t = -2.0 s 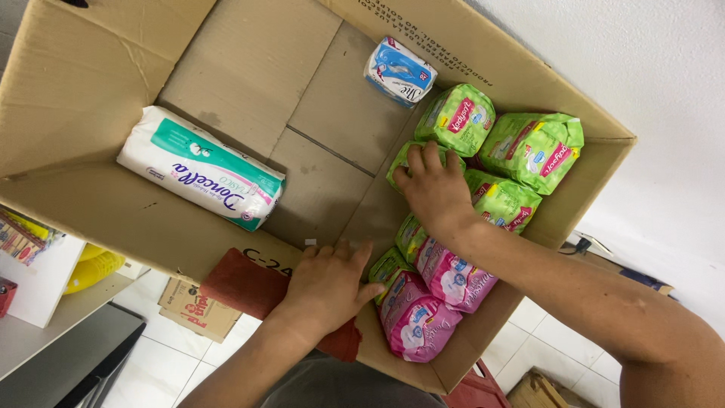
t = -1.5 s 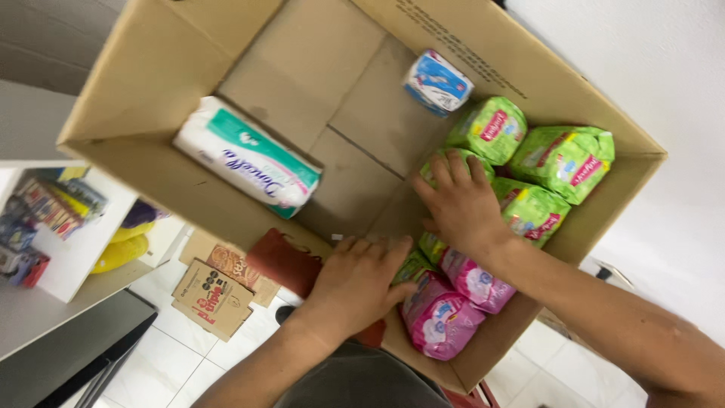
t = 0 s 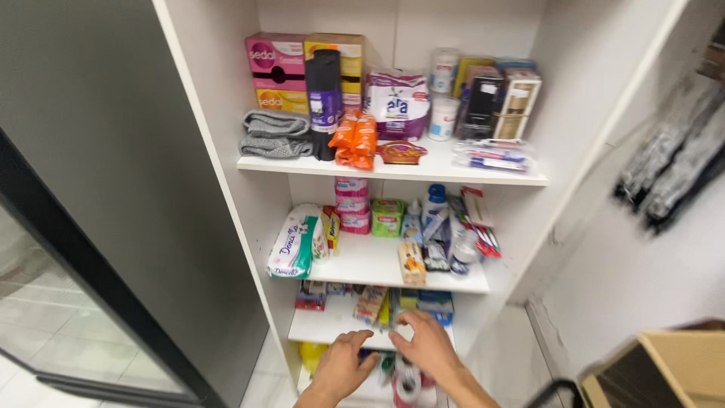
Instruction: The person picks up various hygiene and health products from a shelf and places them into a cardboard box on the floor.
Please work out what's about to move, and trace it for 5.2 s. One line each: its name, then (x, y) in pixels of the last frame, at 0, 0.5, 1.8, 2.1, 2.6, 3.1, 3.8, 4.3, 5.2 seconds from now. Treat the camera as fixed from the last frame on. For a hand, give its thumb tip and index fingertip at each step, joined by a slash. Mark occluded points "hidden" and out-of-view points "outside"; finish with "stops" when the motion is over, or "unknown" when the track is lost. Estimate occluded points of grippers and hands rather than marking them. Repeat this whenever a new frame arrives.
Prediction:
pink Doncella pad pack: (351, 186) (351, 186) (359, 247) (360, 327) (404, 354) outside outside outside outside
left hand: (376, 357)/(370, 335) (357, 290)/(354, 273) (337, 287)/(321, 265) (360, 336)/(342, 307) (401, 374)/(380, 329) outside outside outside outside
right hand: (392, 335)/(398, 327) (366, 298)/(368, 284) (371, 257)/(381, 246) (376, 338)/(385, 328) (429, 389)/(437, 370) outside outside outside outside

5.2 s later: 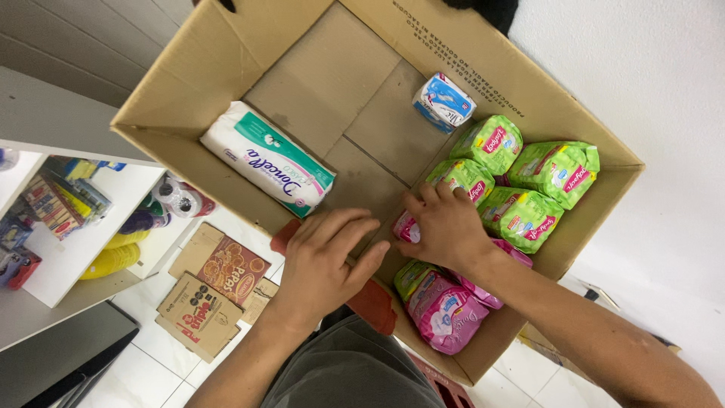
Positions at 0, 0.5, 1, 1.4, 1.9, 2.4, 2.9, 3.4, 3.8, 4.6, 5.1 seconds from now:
pink Doncella pad pack: outside outside outside outside outside outside outside (48, 313) (52, 347) (345, 330) (383, 257)
left hand: (385, 244)/(376, 224) (204, 369)/(200, 353) outside (102, 322)/(107, 324) outside outside outside (43, 327)/(13, 313) (43, 367)/outside (316, 323)/(304, 206) (361, 264)/(344, 189)
right hand: (394, 247)/(409, 199) (235, 366)/(251, 329) (79, 404)/(91, 382) (116, 300)/(124, 291) (0, 293)/outside outside outside (48, 308)/(36, 283) (68, 336)/(58, 307) (363, 391)/(326, 290) (375, 292)/(380, 224)

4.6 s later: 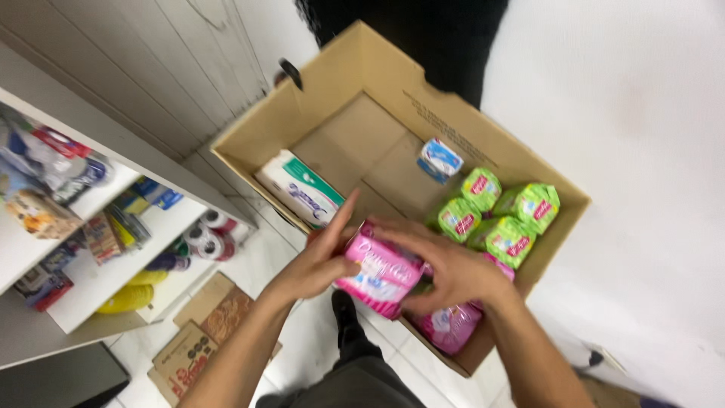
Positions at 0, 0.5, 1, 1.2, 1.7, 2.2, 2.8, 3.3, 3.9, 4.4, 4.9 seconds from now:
pink Doncella pad pack: (381, 270) (400, 261) (393, 279) (392, 284) (394, 293) (401, 285) stops
left hand: (359, 270)/(353, 195) (387, 250)/(376, 196) (382, 251)/(377, 215) (385, 249)/(380, 221) (390, 246)/(382, 224) (384, 250)/(376, 227) (211, 352)/(196, 336) unknown
right hand: (394, 307)/(373, 228) (394, 290)/(398, 237) (404, 305)/(387, 265) (408, 302)/(393, 271) (404, 281)/(394, 275) (410, 284)/(396, 253) (240, 378)/(243, 357) (114, 370)/(123, 358) (119, 308)/(114, 298) outside outside

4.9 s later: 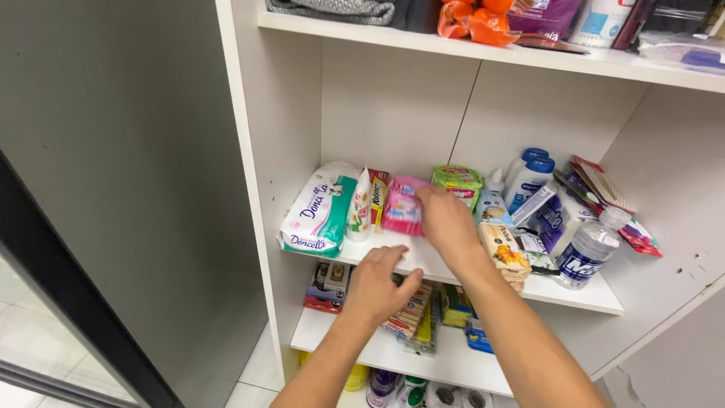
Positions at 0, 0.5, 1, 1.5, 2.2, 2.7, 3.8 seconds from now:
pink Doncella pad pack: (406, 205) (416, 240) (453, 293) outside hidden hidden hidden
left hand: (420, 273)/(408, 252) (405, 260)/(371, 224) (446, 284)/(423, 272) outside unknown
right hand: (429, 209)/(417, 201) (413, 266)/(452, 215) (479, 289)/(479, 259) outside unknown

